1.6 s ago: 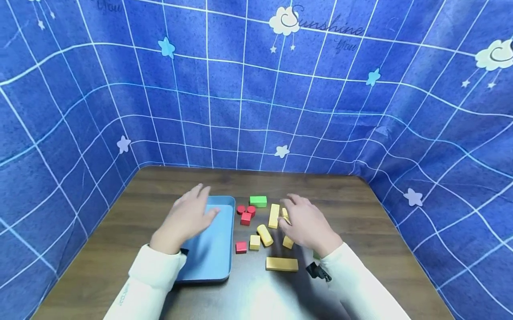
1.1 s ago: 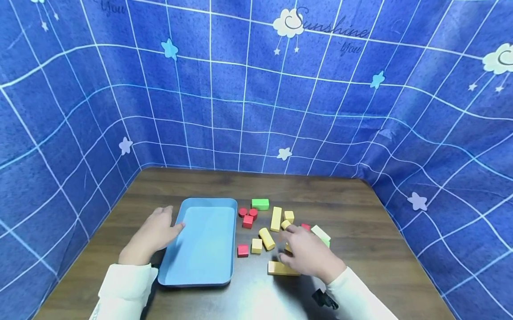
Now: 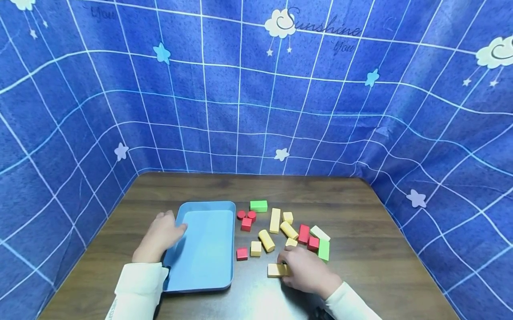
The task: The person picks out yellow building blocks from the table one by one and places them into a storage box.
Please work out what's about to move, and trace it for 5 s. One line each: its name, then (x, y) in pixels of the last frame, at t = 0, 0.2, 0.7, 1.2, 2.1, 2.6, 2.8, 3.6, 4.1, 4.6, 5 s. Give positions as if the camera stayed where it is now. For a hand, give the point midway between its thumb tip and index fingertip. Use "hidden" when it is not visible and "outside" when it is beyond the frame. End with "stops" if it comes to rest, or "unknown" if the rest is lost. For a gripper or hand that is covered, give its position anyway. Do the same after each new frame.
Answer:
long flat yellow block: (281, 270) (281, 270) (280, 270) (276, 267) (254, 262) (245, 262) (242, 262) (226, 263) (219, 264) (214, 266) (212, 266)
right hand: (277, 273) (277, 273) (276, 272) (273, 269) (251, 264) (242, 264) (238, 265) (224, 265) (217, 264) (212, 266) (210, 266)

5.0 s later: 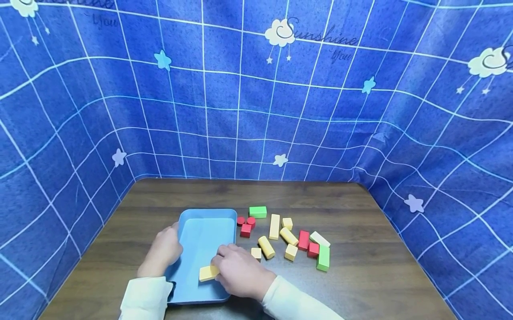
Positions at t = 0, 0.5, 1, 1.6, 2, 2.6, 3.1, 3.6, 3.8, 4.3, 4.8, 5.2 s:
right hand: (210, 273) (208, 274) (208, 276) (208, 278) (208, 278) (208, 278) (213, 271) (229, 258) (233, 256) (240, 254) (243, 256) (245, 257)

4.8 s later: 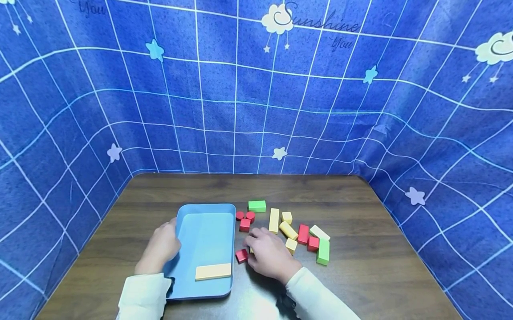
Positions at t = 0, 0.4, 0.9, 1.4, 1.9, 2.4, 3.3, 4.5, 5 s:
small yellow cube: (252, 251) (251, 251) (251, 250) (249, 249) (243, 247) (237, 248) (225, 253) (222, 258) (223, 258)
right hand: (242, 251) (244, 252) (244, 252) (242, 250) (234, 250) (228, 250) (216, 254) (216, 259) (217, 259)

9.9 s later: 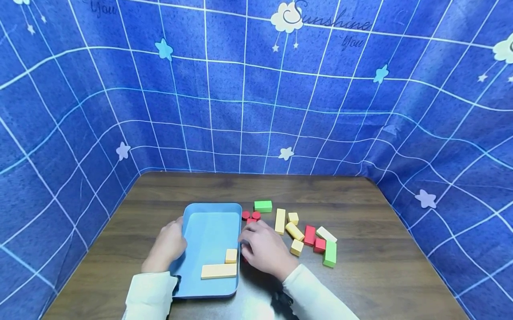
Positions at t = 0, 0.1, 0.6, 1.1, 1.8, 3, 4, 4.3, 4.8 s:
right hand: (236, 243) (237, 243) (243, 237) (250, 234) (252, 233) (256, 236) (257, 241) (256, 239) (254, 235)

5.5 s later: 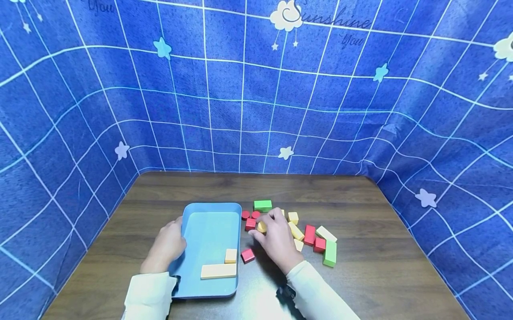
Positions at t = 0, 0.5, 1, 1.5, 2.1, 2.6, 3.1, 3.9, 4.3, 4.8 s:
yellow cylinder block: (262, 228) (261, 227) (257, 228) (252, 226) (247, 224) (243, 227) (238, 230) (230, 237) (228, 239) (226, 240)
right hand: (248, 227) (247, 228) (247, 228) (245, 227) (243, 225) (241, 228) (237, 231) (229, 238) (227, 239) (226, 240)

